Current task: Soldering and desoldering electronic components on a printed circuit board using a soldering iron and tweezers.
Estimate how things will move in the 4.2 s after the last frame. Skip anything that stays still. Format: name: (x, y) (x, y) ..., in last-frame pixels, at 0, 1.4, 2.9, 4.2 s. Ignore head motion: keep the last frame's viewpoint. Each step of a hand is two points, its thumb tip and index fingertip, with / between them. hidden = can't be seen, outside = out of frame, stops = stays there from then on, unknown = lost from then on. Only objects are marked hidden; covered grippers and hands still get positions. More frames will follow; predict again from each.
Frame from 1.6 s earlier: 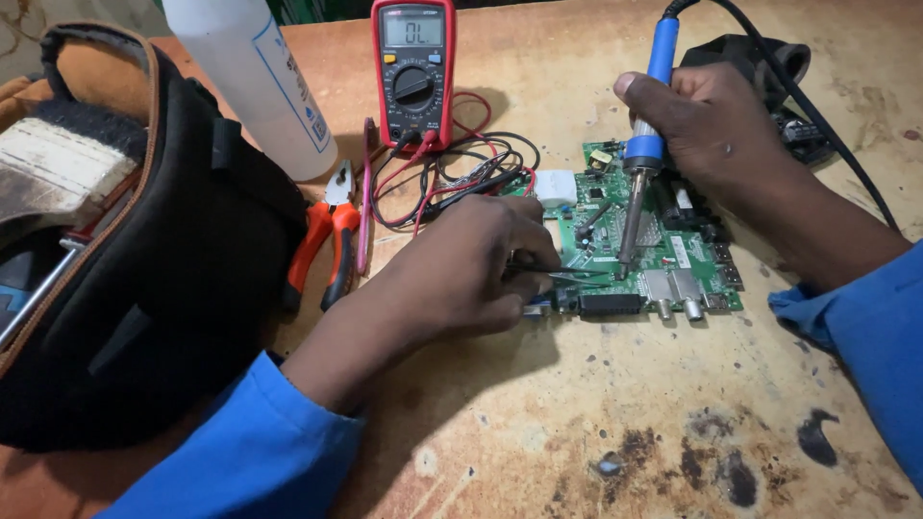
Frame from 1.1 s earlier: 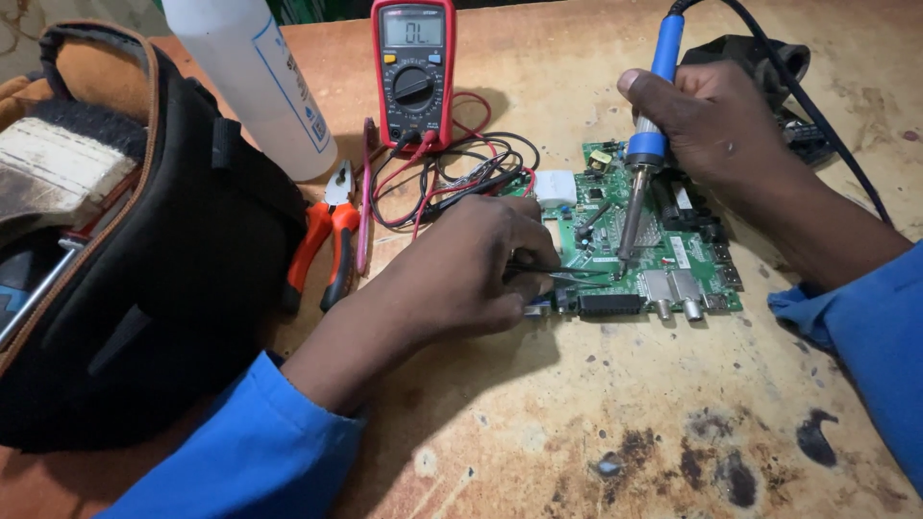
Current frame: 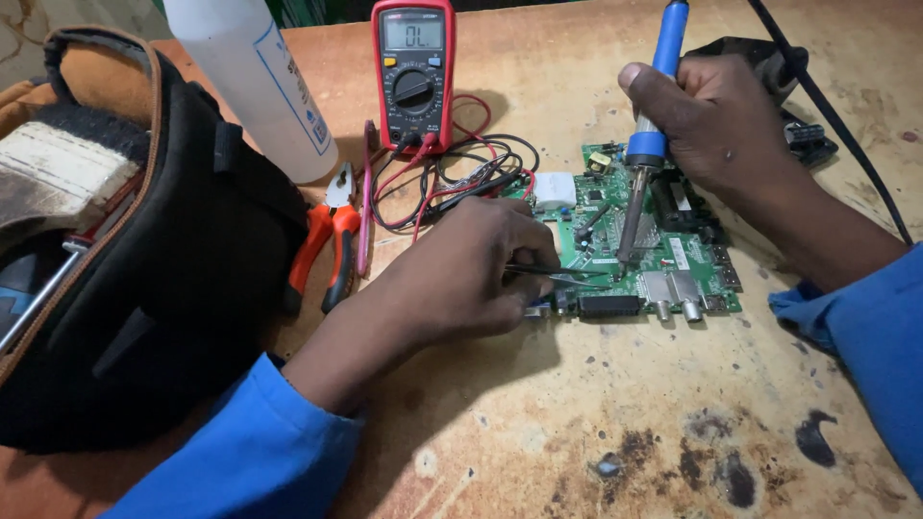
left hand: (538, 287)/(545, 283) (525, 289)/(526, 286) (535, 285)/(541, 280) (543, 276)/(548, 274)
right hand: (623, 71)/(659, 130) (626, 76)/(646, 132) (641, 58)/(657, 114) (635, 66)/(661, 120)

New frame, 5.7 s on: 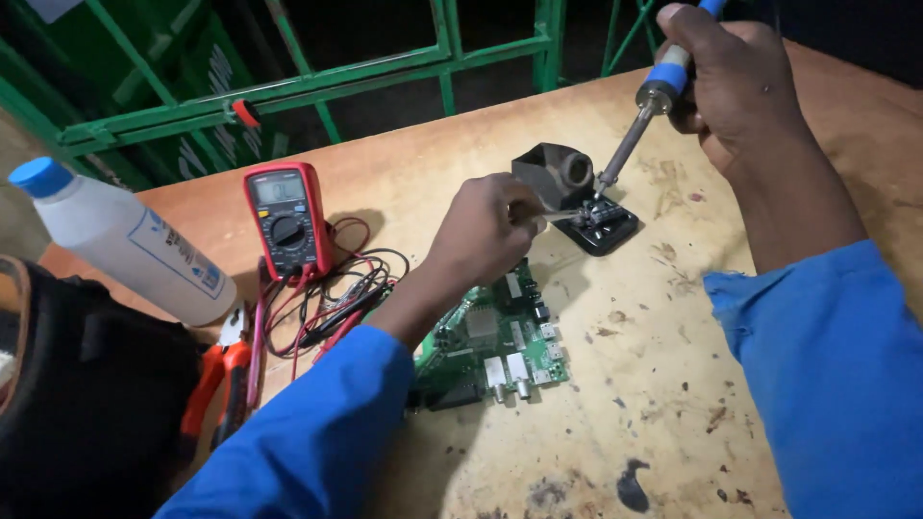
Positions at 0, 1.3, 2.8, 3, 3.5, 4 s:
blue-handled soldering iron: (665, 81) (511, 225) (559, 177) (559, 179) (550, 182) (549, 169)
metal tweezers: (545, 216) (368, 306) (331, 335) (279, 261) (346, 300) (250, 268)
small coil of silver solder wire: (350, 294) (350, 294) (350, 294) (350, 294) (362, 294) (310, 270)
left hand: (531, 222)/(540, 224) (364, 318)/(361, 313) (348, 324)/(346, 308) (303, 294)/(291, 293) (340, 318)/(342, 308) (272, 248)/(300, 271)
right hand: (665, 17)/(677, 71) (492, 174)/(505, 212) (560, 118)/(561, 163) (557, 120)/(561, 164) (548, 119)/(551, 169) (550, 110)/(551, 159)

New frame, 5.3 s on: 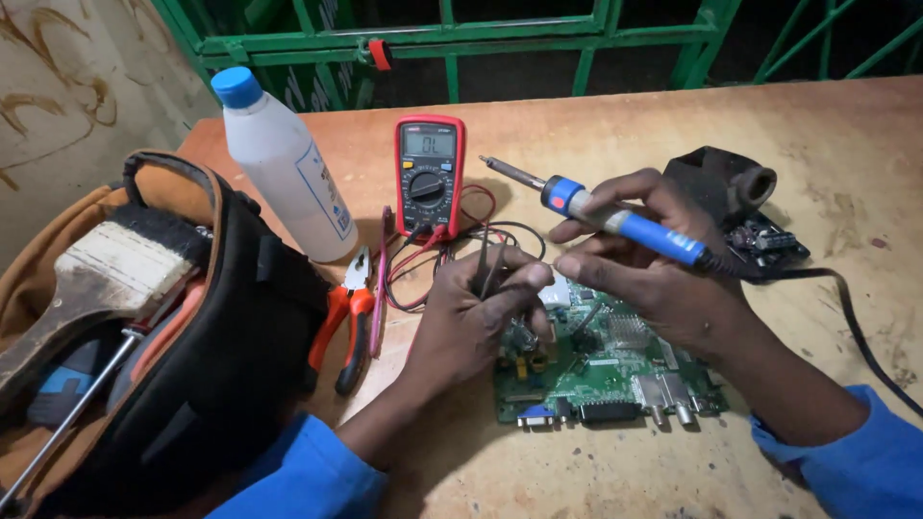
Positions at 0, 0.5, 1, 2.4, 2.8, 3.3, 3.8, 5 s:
blue-handled soldering iron: (580, 203) (594, 197) (680, 166) (677, 254) (667, 257) (667, 257) (668, 256) (678, 247)
metal tweezers: (487, 270) (481, 288) (500, 332) (528, 372) (534, 374) (537, 377) (542, 378) (543, 370)
small coil of silver solder wire: (522, 337) (494, 285) (509, 324) (531, 362) (533, 365) (536, 366) (539, 365) (541, 358)
left hand: (547, 275)/(546, 286) (533, 275)/(522, 296) (546, 334)/(539, 349) (554, 365)/(534, 379) (529, 393)/(543, 372) (532, 395)/(539, 376) (530, 394)/(538, 374) (539, 380)/(542, 362)
right hand: (569, 269)/(587, 209) (576, 265)/(598, 201) (722, 121)/(694, 139) (674, 173)/(668, 226) (666, 176)/(660, 232) (665, 176)/(664, 228) (667, 175)/(667, 226) (685, 165)/(685, 214)

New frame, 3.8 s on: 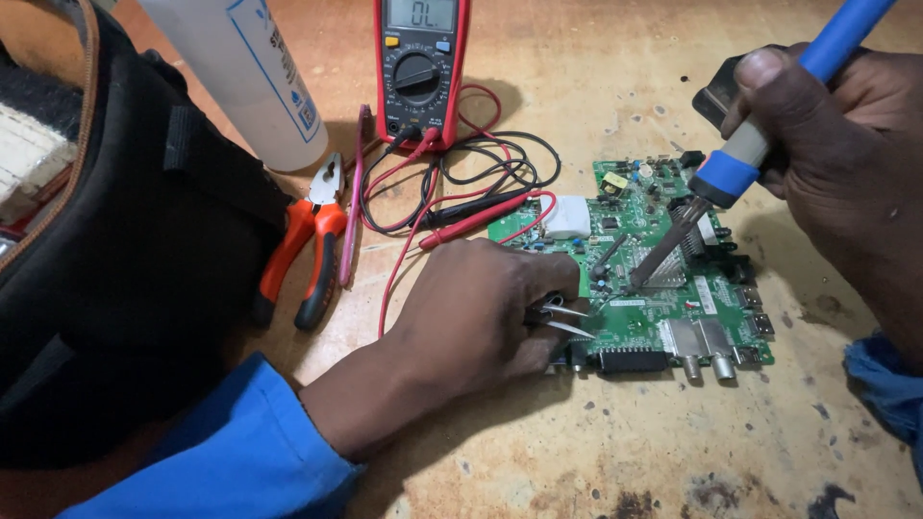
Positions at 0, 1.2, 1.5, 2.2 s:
blue-handled soldering iron: (730, 170) (744, 158) (733, 169) (737, 172)
left hand: (537, 338)/(549, 314) (550, 321)/(556, 299) (548, 326)/(564, 301) (546, 319)/(564, 302)
right hand: (752, 52)/(733, 130) (779, 37)/(761, 114) (757, 60)/(758, 118) (768, 65)/(760, 121)

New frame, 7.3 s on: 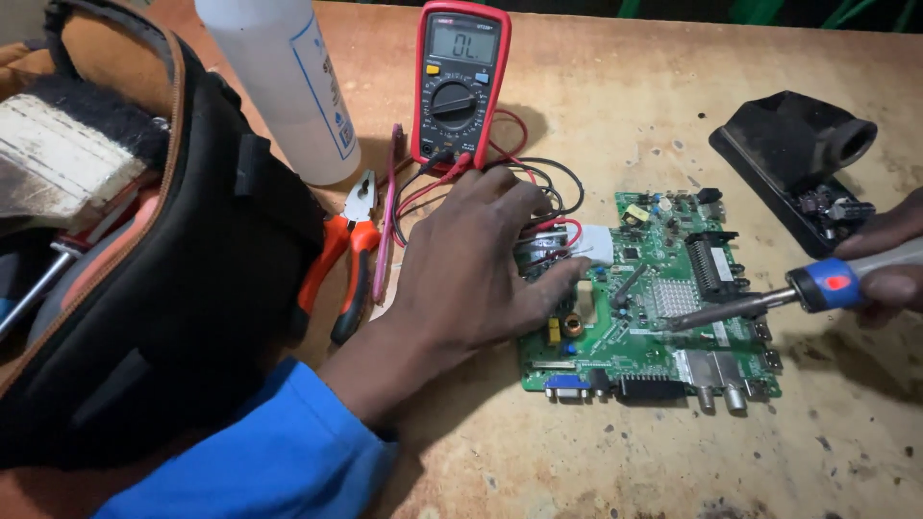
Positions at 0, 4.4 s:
blue-handled soldering iron: (834, 284) (820, 310)
metal tweezers: (548, 249) (597, 259)
left hand: (580, 263)/(535, 230) (589, 278)/(597, 248)
right hand: (863, 277)/(831, 245) (846, 318)/(828, 273)

